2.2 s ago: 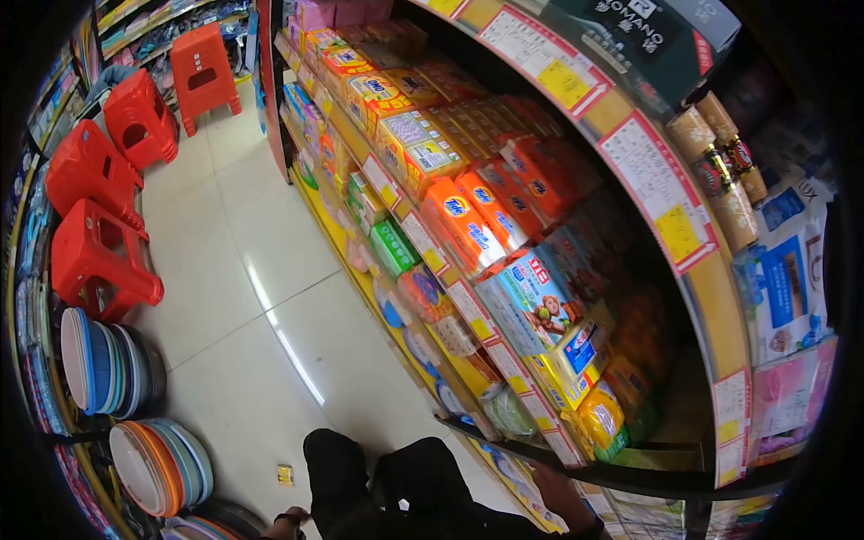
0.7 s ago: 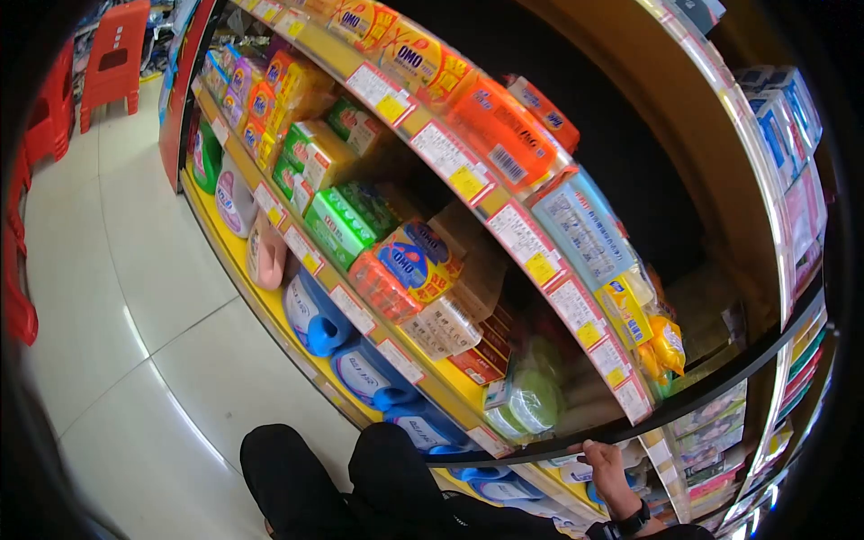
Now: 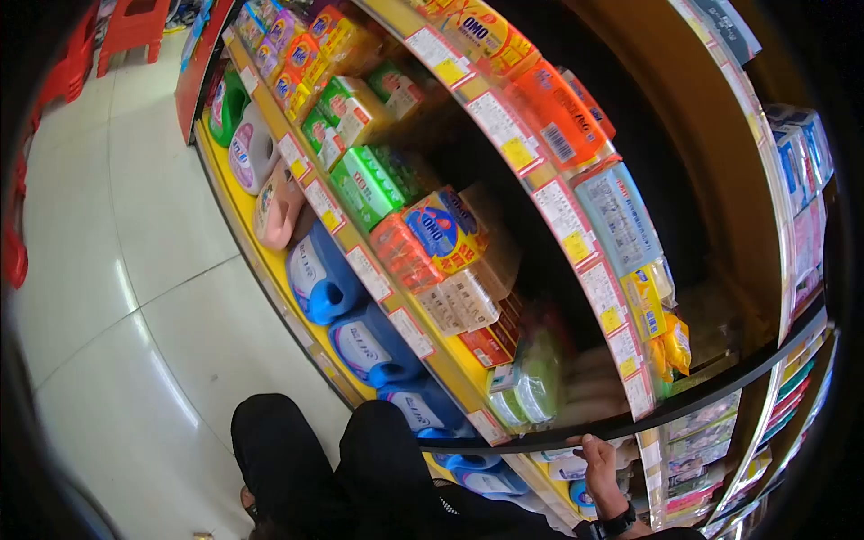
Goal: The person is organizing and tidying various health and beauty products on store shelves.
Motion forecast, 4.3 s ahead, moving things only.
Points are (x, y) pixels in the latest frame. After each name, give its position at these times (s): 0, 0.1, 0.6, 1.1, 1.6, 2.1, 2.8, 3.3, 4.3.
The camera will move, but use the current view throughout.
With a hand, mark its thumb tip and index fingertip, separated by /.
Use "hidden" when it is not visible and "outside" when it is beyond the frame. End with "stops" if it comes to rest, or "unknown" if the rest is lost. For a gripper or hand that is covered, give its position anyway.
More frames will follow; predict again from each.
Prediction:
small gold-wrapped soap bar: (203, 536) (203, 536) (203, 536) (203, 536) hidden hidden hidden hidden (800, 115)
left hand: (286, 405)/(275, 402) (283, 407)/(271, 405) (278, 539)/outside (219, 499)/(192, 513) (315, 373)/(281, 362) (266, 412)/(235, 391) unknown
right hand: (586, 433)/(569, 442) (585, 433)/(567, 442) (592, 432)/(579, 433) (587, 437)/(571, 439) (589, 436)/(569, 440) (587, 438)/(568, 444) (585, 442)/(569, 440) (573, 454)/(559, 446) unknown

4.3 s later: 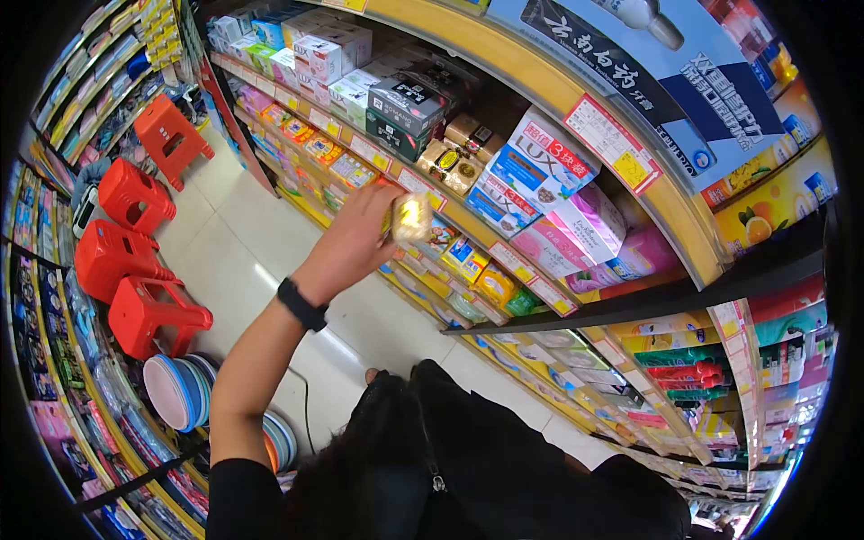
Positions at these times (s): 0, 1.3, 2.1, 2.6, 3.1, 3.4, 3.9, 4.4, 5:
small gold-wrapped soap bar: (410, 217) (461, 153) (467, 160) (467, 160) (467, 160) (467, 160) (467, 160) (467, 160) hidden
left hand: (394, 238)/(401, 193) (421, 167)/(441, 157) (232, 310)/(230, 310) (237, 290)/(237, 289) (231, 324)/(230, 325) (232, 301)/(232, 302) (228, 314)/(228, 314) (241, 309)/(237, 317) (249, 290)/(250, 291)

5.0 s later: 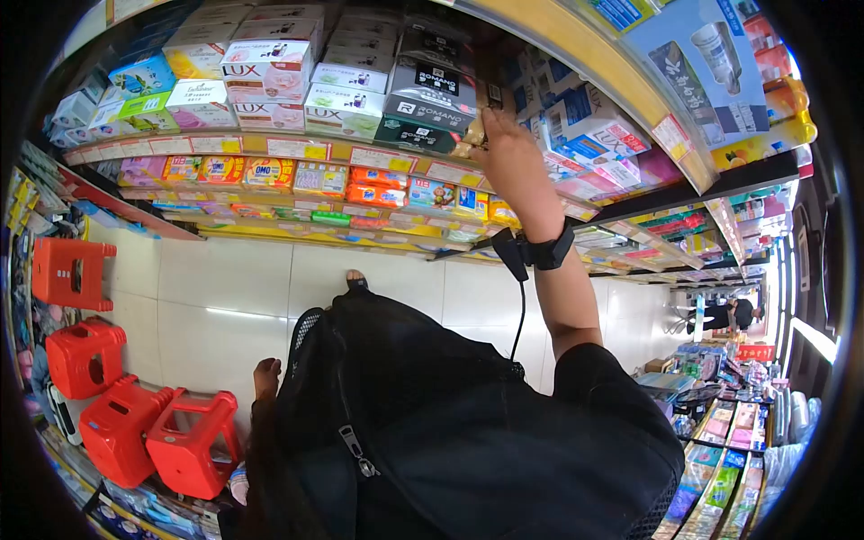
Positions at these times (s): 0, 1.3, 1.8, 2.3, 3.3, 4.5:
left hand: (276, 356)/(275, 355) (285, 370)/(285, 372) (282, 363)/(279, 363) (275, 344)/(272, 341) (430, 48)/(414, 35) (417, 32)/(404, 14)
right hand: (479, 144)/(489, 103) (469, 98)/(477, 55) (492, 78)/(490, 60) (483, 90)/(494, 74) (476, 56)/(471, 45) (460, 64)/(468, 49)

